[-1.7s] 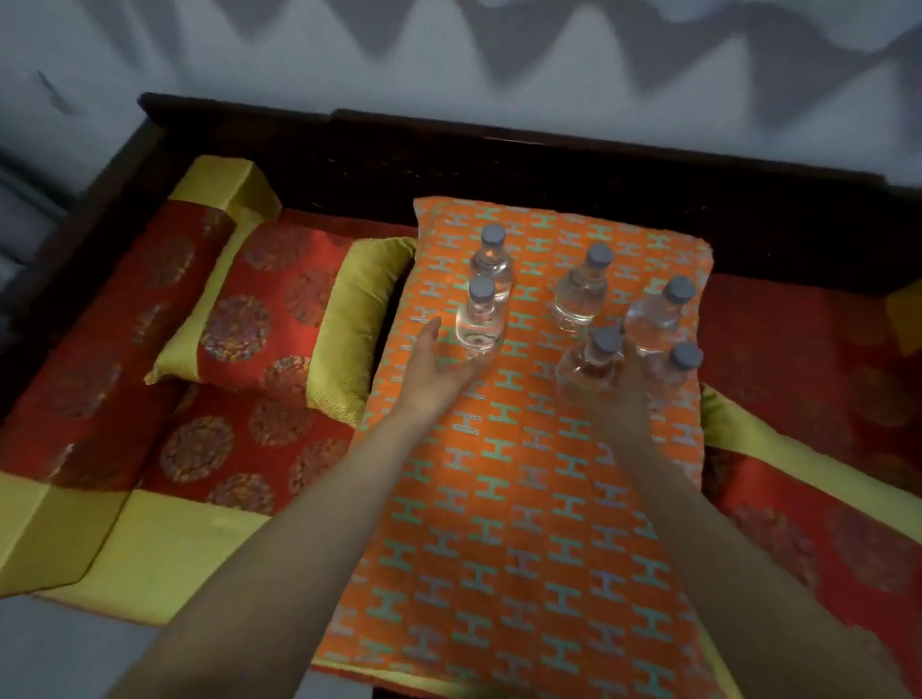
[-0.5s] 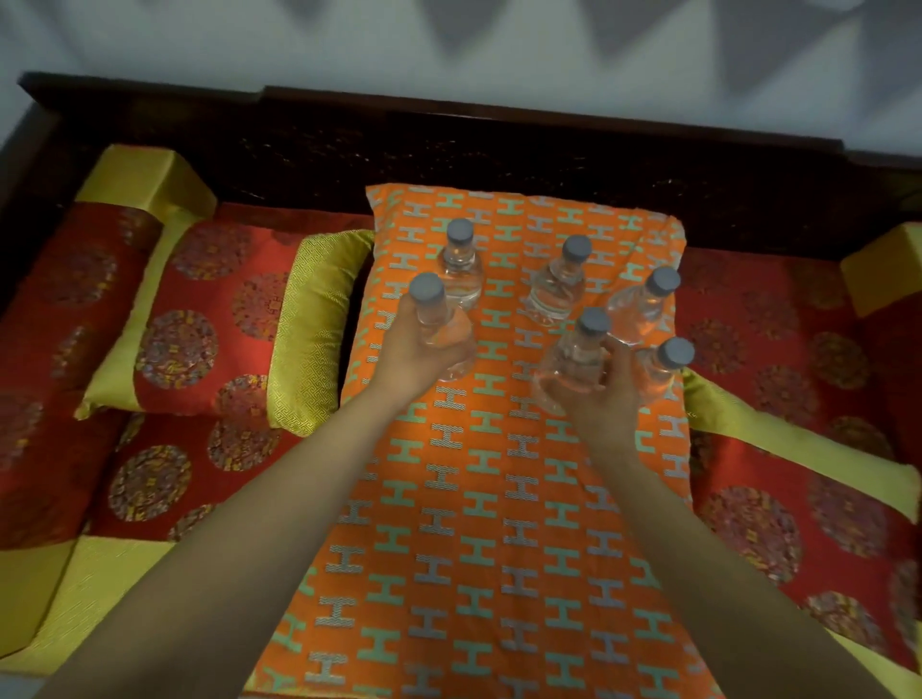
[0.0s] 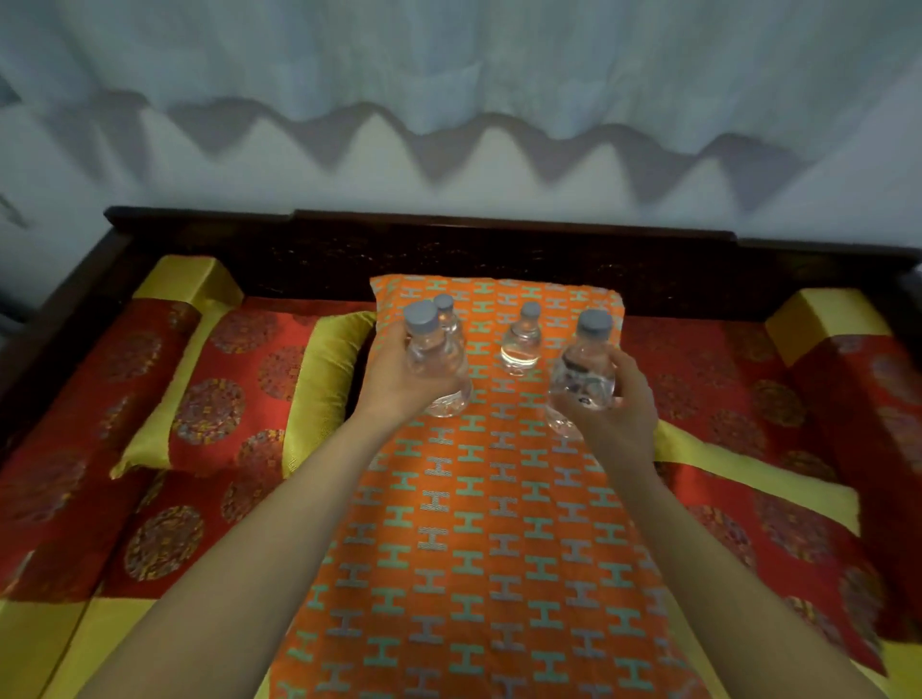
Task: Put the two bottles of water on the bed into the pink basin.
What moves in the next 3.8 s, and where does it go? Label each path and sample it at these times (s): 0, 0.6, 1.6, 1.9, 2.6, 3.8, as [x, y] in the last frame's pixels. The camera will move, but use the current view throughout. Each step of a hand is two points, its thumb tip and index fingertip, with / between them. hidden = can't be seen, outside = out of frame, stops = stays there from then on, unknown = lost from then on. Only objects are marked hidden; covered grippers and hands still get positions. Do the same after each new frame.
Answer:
clear water bottle with gray cap: [434, 360] [760, 463] outside outside outside outside
clear water bottle with gray cap: [583, 372] outside hidden outside outside outside
left hand: [471, 373]/[438, 330] [789, 491]/[736, 415] outside outside outside outside
right hand: [553, 392]/[591, 348] outside unknown

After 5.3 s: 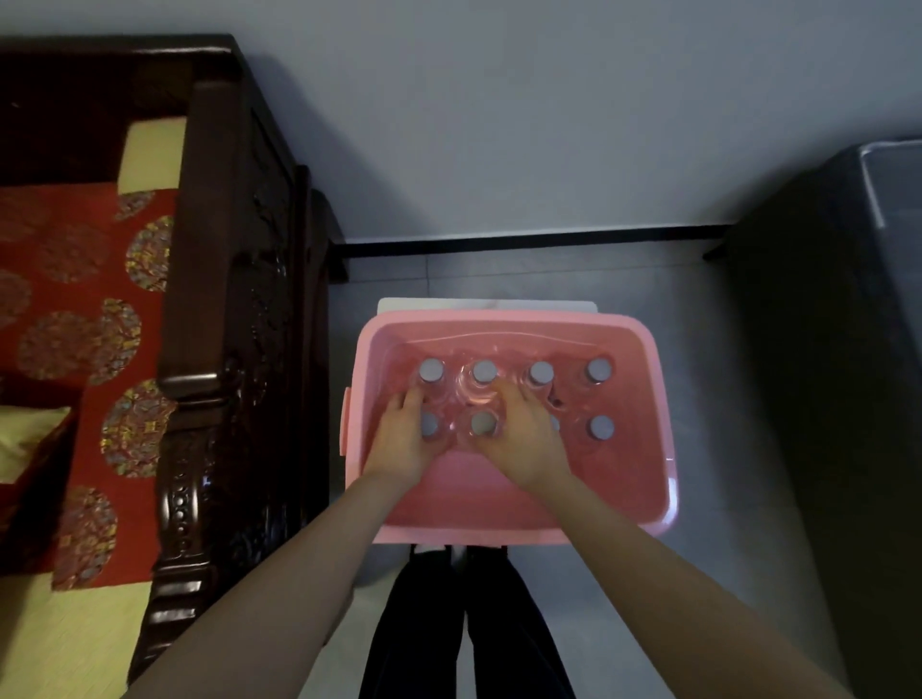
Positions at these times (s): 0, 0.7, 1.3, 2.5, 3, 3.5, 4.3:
right hand: [478, 428]/[487, 387] outside unknown

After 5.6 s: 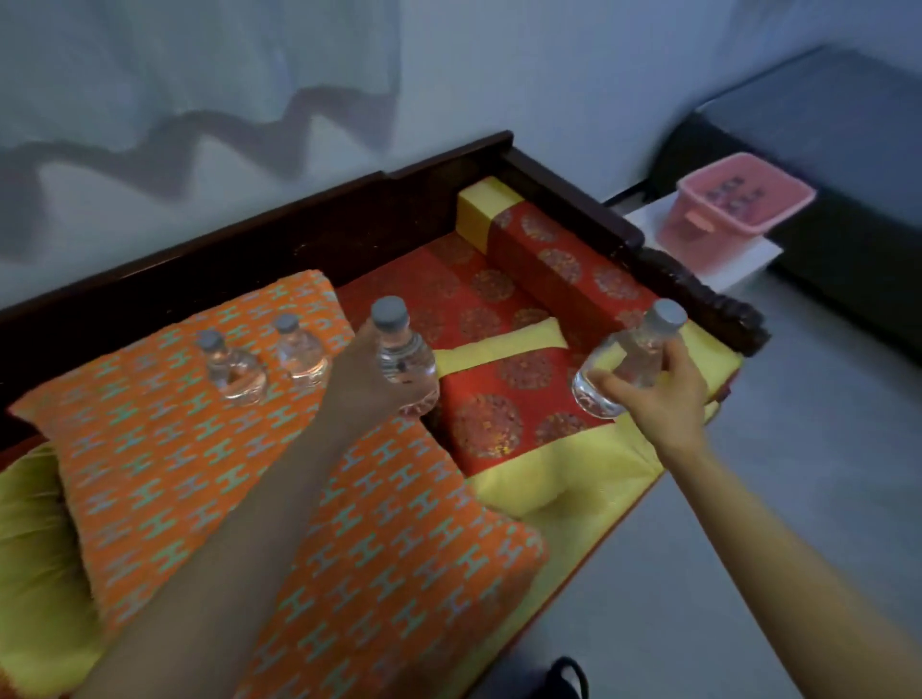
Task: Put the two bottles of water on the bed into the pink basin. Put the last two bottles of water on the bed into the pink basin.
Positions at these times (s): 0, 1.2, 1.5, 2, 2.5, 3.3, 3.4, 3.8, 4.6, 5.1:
clear water bottle with gray cap: [403, 359] [866, 243] [901, 208] [896, 167] [828, 140] [777, 183] [777, 188] [775, 194] [780, 188] [808, 171]
clear water bottle with gray cap: [627, 362] outside outside outside [884, 121] [782, 184] [783, 192] [779, 198] [788, 185] [819, 164]
left hand: [432, 382]/[413, 345] [856, 274]/[833, 233] [889, 238]/[858, 206] [880, 193]/[845, 175] [817, 163]/[788, 146] [773, 199]/[754, 199] [775, 203]/[757, 203] [767, 212]/[759, 211] [769, 211]/[752, 204] [763, 141]/[747, 139]
right hand: [592, 369]/[629, 346] outside outside outside [860, 144]/[867, 124] [783, 201]/[767, 193] [782, 204]/[771, 200] [778, 205]/[773, 207] [788, 190]/[774, 193] [784, 132]/[769, 133]

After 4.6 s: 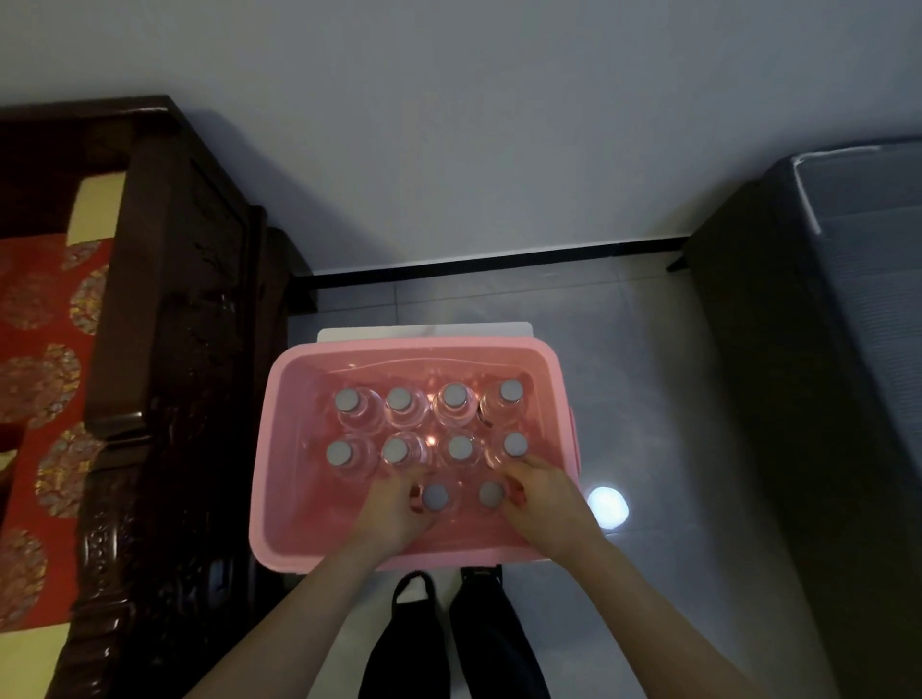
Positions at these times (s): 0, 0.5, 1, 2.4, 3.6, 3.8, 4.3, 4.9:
left hand: [435, 513]/[442, 468] [282, 406]/[278, 371] unknown
right hand: [514, 494]/[499, 476] [439, 395]/[445, 368] outside outside outside outside outside outside

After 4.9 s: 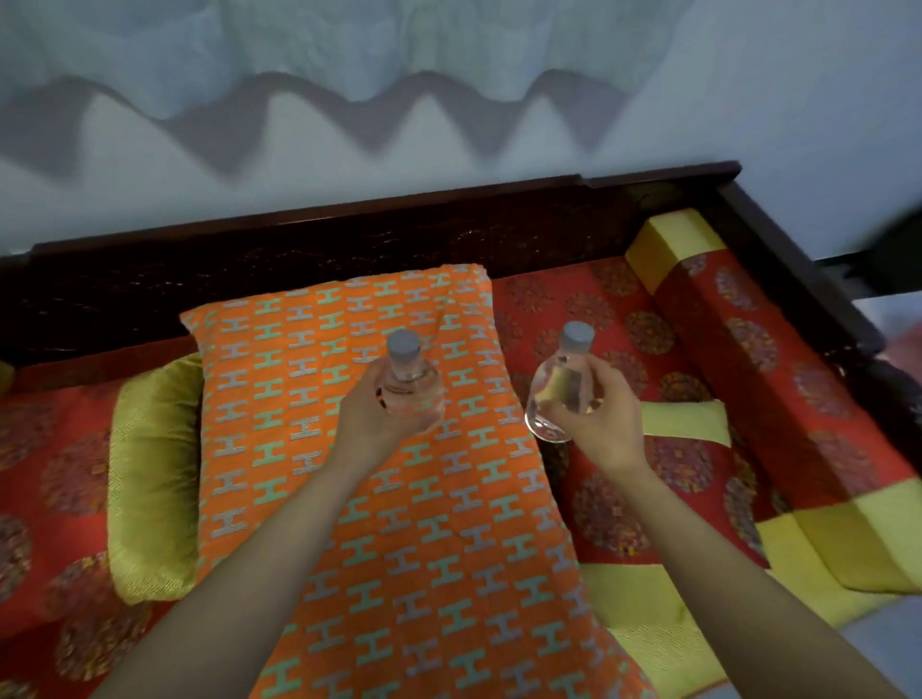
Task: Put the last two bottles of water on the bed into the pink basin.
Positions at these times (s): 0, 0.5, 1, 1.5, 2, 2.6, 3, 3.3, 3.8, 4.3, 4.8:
clear water bottle with gray cap: [411, 382] [702, 425] outside outside outside outside outside outside outside outside outside
clear water bottle with gray cap: [560, 383] outside outside outside outside outside outside outside outside stops
left hand: [441, 406]/[408, 358] [744, 482]/[716, 410] outside outside outside outside outside outside outside outside outside
right hand: [540, 403]/[569, 359] outside outside outside outside outside outside outside outside outside outside

